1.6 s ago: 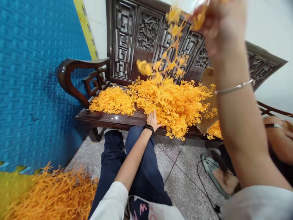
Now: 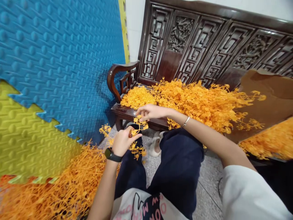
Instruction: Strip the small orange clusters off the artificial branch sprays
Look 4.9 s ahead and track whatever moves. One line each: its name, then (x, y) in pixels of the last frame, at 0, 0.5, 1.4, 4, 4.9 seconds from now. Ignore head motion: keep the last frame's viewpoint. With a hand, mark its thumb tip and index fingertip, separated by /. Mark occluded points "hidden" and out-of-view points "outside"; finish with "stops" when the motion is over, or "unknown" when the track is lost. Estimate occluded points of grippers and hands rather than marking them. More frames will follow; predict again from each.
orange artificial branch spray: (134, 136) (141, 130) (143, 137) hidden (146, 134)
left hand: (141, 134)/(135, 132) (143, 128)/(142, 128) (142, 129)/(142, 131) unknown
right hand: (140, 122)/(136, 116) (144, 118)/(144, 114) (155, 125)/(157, 123) (156, 117)/(156, 118) (153, 114)/(149, 118)

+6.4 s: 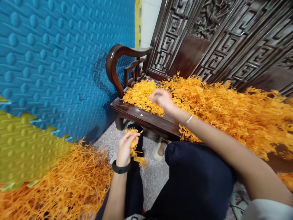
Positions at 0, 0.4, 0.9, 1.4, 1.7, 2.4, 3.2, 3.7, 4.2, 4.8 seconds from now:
orange artificial branch spray: (136, 147) (134, 141) (139, 138) (136, 141) (136, 140) (138, 138) (139, 140) (145, 142) (143, 141) (141, 141)
left hand: (137, 132)/(139, 133) (128, 129)/(141, 131) (140, 132)/(140, 135) (135, 131)/(135, 134) (134, 130)/(134, 132) (139, 131)/(140, 134) (137, 130)/(137, 133) (146, 133)/(147, 136) (144, 133)/(143, 137) (140, 133)/(139, 136)
right hand: (150, 97)/(152, 98) (150, 96)/(154, 87) (139, 128)/(141, 126) (154, 89)/(155, 92) (155, 94)/(157, 88) (144, 120)/(146, 123) (146, 114)/(143, 113) (153, 124)/(155, 127) (150, 113)/(151, 116) (157, 104)/(156, 101)

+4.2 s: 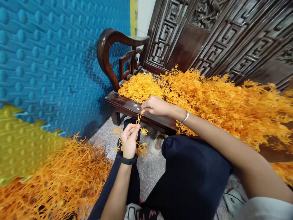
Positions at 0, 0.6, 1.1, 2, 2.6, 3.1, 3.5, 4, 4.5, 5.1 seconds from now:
orange artificial branch spray: (138, 134) (136, 134) (137, 137) (129, 139) (135, 129) (131, 143) (133, 132) (132, 131) (137, 154) (136, 135)
left hand: (140, 127)/(139, 131) (135, 126)/(134, 130) (138, 127)/(138, 129) (121, 125)/(123, 126) (124, 126)/(125, 128) (127, 133)/(128, 135) (129, 129)/(135, 127) (136, 130)/(128, 121) (141, 127)/(139, 133) (132, 128)/(131, 123)
right hand: (145, 107)/(147, 110) (153, 97)/(152, 94) (142, 128)/(146, 131) (141, 122)/(134, 117) (140, 112)/(143, 115) (156, 82)/(155, 86) (152, 92)/(153, 85) (137, 137)/(145, 136) (143, 120)/(148, 125) (157, 87)/(156, 90)

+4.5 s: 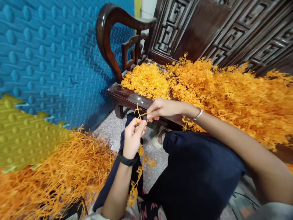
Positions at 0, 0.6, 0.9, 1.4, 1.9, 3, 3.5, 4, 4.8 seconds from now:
orange artificial branch spray: (141, 150) (140, 130) (138, 138) (135, 127) (135, 129) (133, 136) (136, 132) (124, 142) (127, 128)
left hand: (147, 122)/(144, 128) (137, 122)/(136, 117) (137, 121)/(135, 118) (131, 118)/(135, 113) (133, 121)/(135, 126) (131, 121)/(130, 131) (133, 123)/(134, 130) (104, 121)/(109, 129) (121, 117)/(125, 120)
right hand: (148, 114)/(153, 119) (164, 78)/(163, 81) (165, 83)/(165, 70) (140, 134)/(143, 131) (138, 131)/(140, 132) (138, 133)/(144, 131) (148, 143)/(155, 139) (156, 156)/(160, 154) (147, 114)/(143, 114)

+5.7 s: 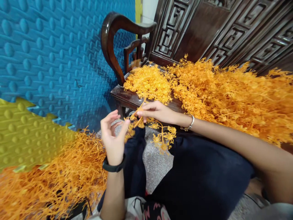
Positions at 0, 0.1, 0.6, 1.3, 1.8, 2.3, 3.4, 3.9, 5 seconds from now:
orange artificial branch spray: (149, 122) (144, 119) (123, 131) (136, 132) (140, 131) (139, 134) (148, 131) (139, 132) (142, 130)
left hand: (130, 122)/(121, 115) (121, 120)/(118, 121) (109, 115)/(122, 110) (147, 129)/(142, 118) (146, 126)/(144, 125) (142, 121)/(141, 126) (152, 121)/(151, 123) (143, 122)/(142, 120) (144, 120)/(145, 126)
right hand: (138, 115)/(137, 120) (139, 110)/(136, 113) (140, 141)/(133, 141) (141, 120)/(141, 120) (142, 125)/(145, 122) (164, 82)/(168, 85) (155, 117)/(159, 120) (171, 79)/(171, 81) (145, 112)/(144, 113)

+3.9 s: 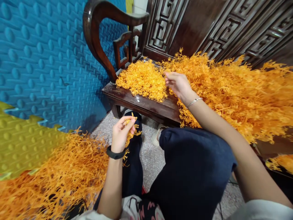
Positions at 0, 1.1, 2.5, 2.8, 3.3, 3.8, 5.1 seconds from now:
orange artificial branch spray: (131, 132) (135, 129) (135, 126) (134, 127) (135, 129) (130, 129) (138, 135)
left hand: (136, 121)/(135, 119) (136, 119)/(138, 125) (137, 128)/(132, 110) (134, 121)/(134, 114) (139, 121)/(140, 126) (131, 120)/(134, 124) (144, 125)/(141, 122)
right hand: (165, 74)/(164, 76) (138, 110)/(137, 112) (139, 119)/(138, 114) (138, 120)/(141, 119) (141, 119)/(150, 120) (163, 82)/(165, 84) (140, 124)/(141, 120)

